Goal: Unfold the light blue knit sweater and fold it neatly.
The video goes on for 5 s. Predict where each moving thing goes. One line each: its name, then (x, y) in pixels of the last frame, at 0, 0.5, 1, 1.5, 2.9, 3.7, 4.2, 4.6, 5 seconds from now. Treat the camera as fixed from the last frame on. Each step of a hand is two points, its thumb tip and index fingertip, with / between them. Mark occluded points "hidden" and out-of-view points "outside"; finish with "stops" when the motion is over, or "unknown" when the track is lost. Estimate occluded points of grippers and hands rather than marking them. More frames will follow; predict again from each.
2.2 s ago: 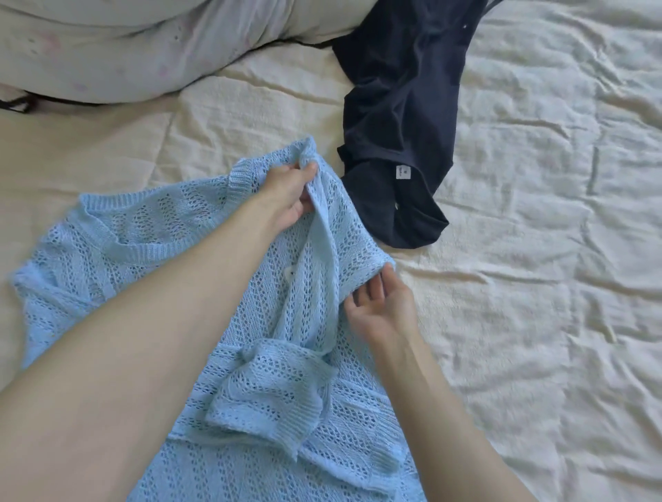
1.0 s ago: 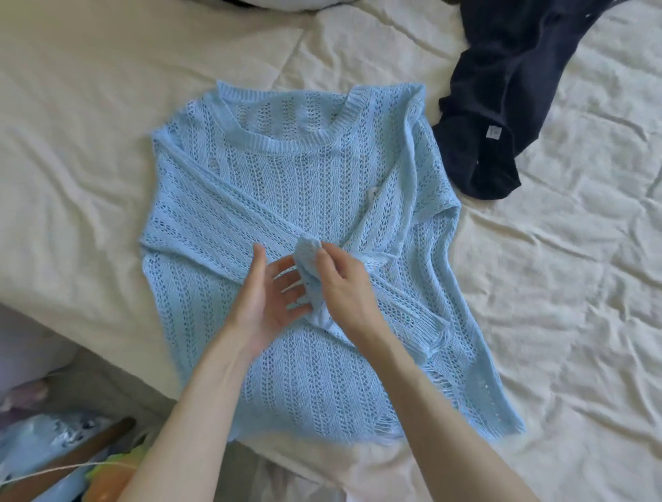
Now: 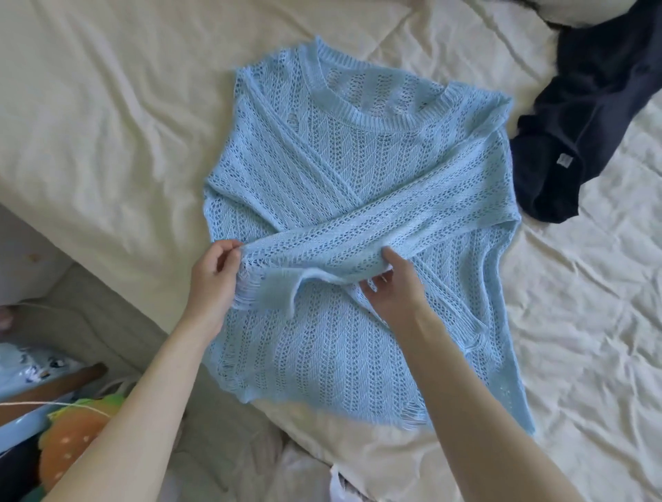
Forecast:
light blue knit sweater: (362, 238) (358, 239) (360, 240) (369, 235) (364, 243) (360, 255) (377, 300) (397, 398) (427, 416)
left hand: (237, 249)/(247, 246) (276, 227)/(273, 240) (431, 180)/(398, 186) (357, 230)/(356, 205) (240, 311)/(233, 293) (248, 402)/(242, 391) (207, 452)/(203, 453) outside (138, 466)/(130, 471)
right hand: (377, 250)/(372, 256) (390, 261)/(383, 270) (458, 219)/(451, 225) (439, 254)/(444, 252) (300, 346)/(295, 352) (494, 386)/(524, 385) (533, 452)/(540, 460) outside outside

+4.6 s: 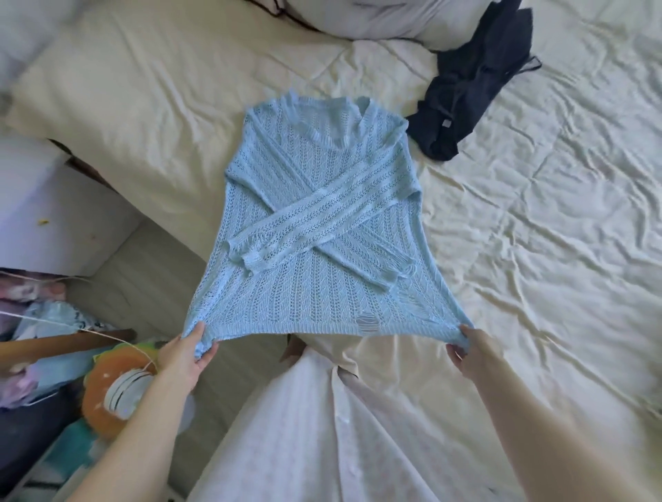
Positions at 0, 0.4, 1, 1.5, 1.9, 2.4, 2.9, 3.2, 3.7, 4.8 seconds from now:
light blue knit sweater: (326, 217) (324, 184) (324, 120) (327, 141) (328, 142) (327, 203) (329, 192) (324, 190) (325, 204) (386, 206)
left hand: (207, 323)/(203, 329) (192, 231)/(189, 230) (227, 63)/(226, 61) (243, 161)/(232, 164) (237, 176)/(239, 179) (227, 238)/(225, 239) (325, 162)/(327, 159) (292, 139)/(288, 134) (237, 233)/(248, 246) (349, 253)/(360, 236)
right hand: (455, 329)/(462, 328) (476, 250)/(476, 252) (449, 83)/(444, 100) (396, 177)/(400, 169) (411, 195)/(410, 195) (420, 264)/(421, 263) (383, 171)/(378, 166) (380, 144)/(376, 146) (311, 251)/(314, 230) (420, 246)/(423, 246)

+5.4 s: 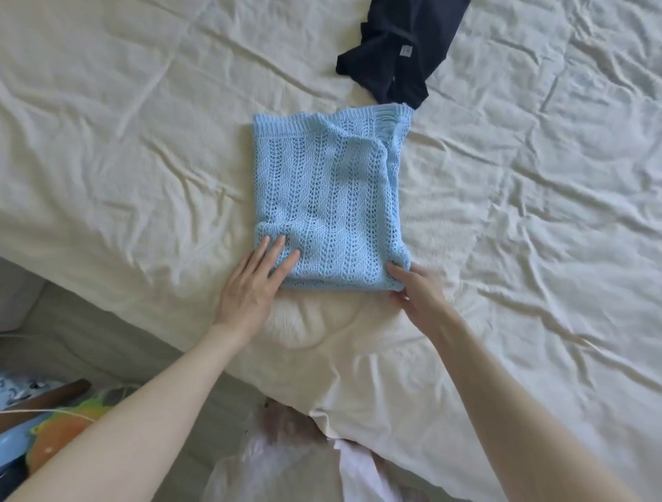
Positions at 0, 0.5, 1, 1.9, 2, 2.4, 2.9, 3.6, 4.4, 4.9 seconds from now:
light blue knit sweater: (331, 202) (329, 293) (314, 248) (318, 244) (317, 243) (318, 243) (327, 309) outside outside outside
left hand: (258, 288)/(286, 254) (259, 365)/(276, 340) (245, 202)/(238, 191) (247, 232)/(244, 239) (249, 233)/(249, 238) (253, 234)/(259, 239) (233, 280)/(236, 280) (411, 440)/(411, 422) outside outside
right hand: (384, 267)/(381, 262) (404, 363)/(412, 366) (389, 186)/(389, 202) (379, 219)/(382, 235) (376, 221)/(381, 235) (378, 222)/(378, 234) (421, 295)/(418, 294) outside outside outside

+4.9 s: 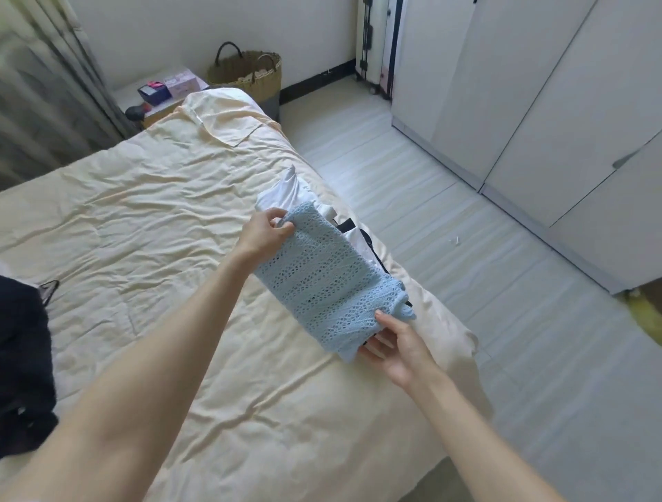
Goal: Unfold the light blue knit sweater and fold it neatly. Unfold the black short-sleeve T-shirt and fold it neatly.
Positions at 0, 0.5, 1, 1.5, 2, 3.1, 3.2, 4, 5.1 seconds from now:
light blue knit sweater: (326, 282) (359, 267) (360, 266) (354, 266) (354, 266) hidden hidden hidden hidden
black short-sleeve T-shirt: (23, 362) (23, 362) (23, 362) (23, 362) (23, 362) (23, 362) (12, 359) outside outside
left hand: (292, 224)/(291, 215) (341, 218)/(338, 217) (370, 274)/(367, 247) (303, 347)/(283, 312) outside outside outside outside unknown
right hand: (370, 316)/(372, 315) (376, 301)/(378, 299) (385, 303)/(381, 304) (340, 320)/(338, 289) outside (24, 447)/(34, 425) (33, 430)/(42, 410) outside unknown

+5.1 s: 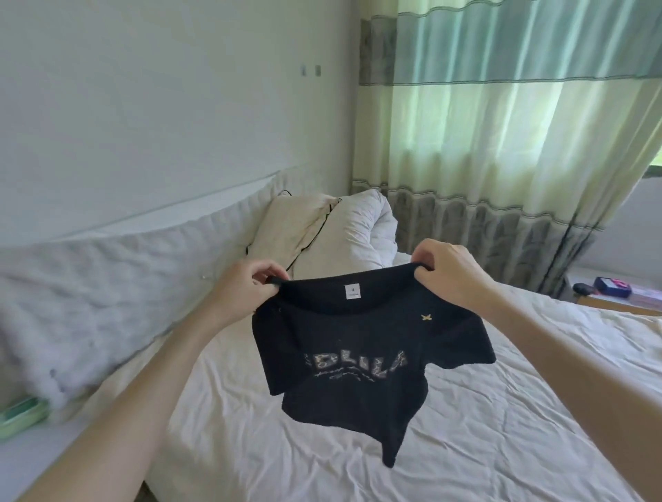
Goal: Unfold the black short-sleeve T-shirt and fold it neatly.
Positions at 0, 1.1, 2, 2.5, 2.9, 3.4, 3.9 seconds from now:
black short-sleeve T-shirt: (357, 357) (353, 358) (319, 384) (332, 466) (320, 444) (325, 456) (329, 455)
left hand: (277, 285)/(288, 286) (273, 335)/(283, 323) (248, 351)/(254, 350) (246, 377)/(246, 384) (271, 362)/(265, 367) (291, 376)/(286, 380) (269, 407)/(275, 397)
right hand: (419, 267)/(412, 266) (389, 239)/(378, 254) (413, 336)/(410, 344) (392, 354)/(399, 365) (355, 351)/(356, 358) (352, 372)/(354, 373) (300, 435)/(305, 422)

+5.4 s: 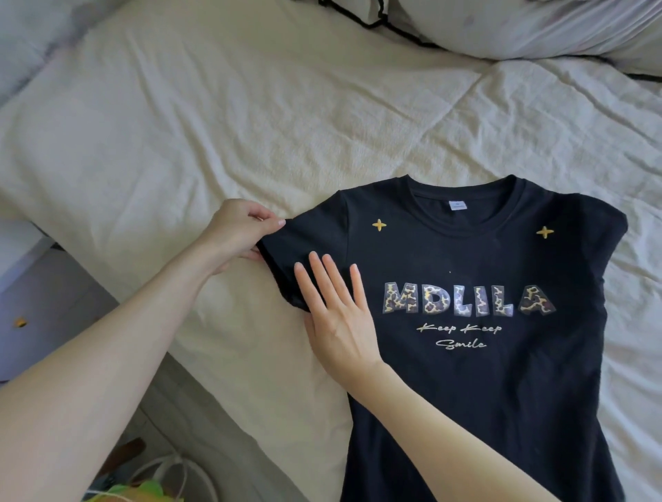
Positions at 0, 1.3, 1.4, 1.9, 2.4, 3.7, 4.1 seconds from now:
black short-sleeve T-shirt: (471, 347) (467, 354) (467, 354) (486, 347) (527, 353) (492, 349) (466, 348)
left hand: (283, 219)/(283, 223) (360, 313)/(357, 281) (404, 304)/(403, 267) (450, 302)/(449, 258) (554, 282)/(579, 249) (542, 238)/(552, 207) (415, 410)/(422, 378)
right hand: (317, 304)/(306, 267) (577, 288)/(579, 269) (604, 289)/(595, 297) (630, 291)/(644, 288) (644, 280)/(644, 278) (552, 337)/(553, 302) (575, 459)/(581, 417)

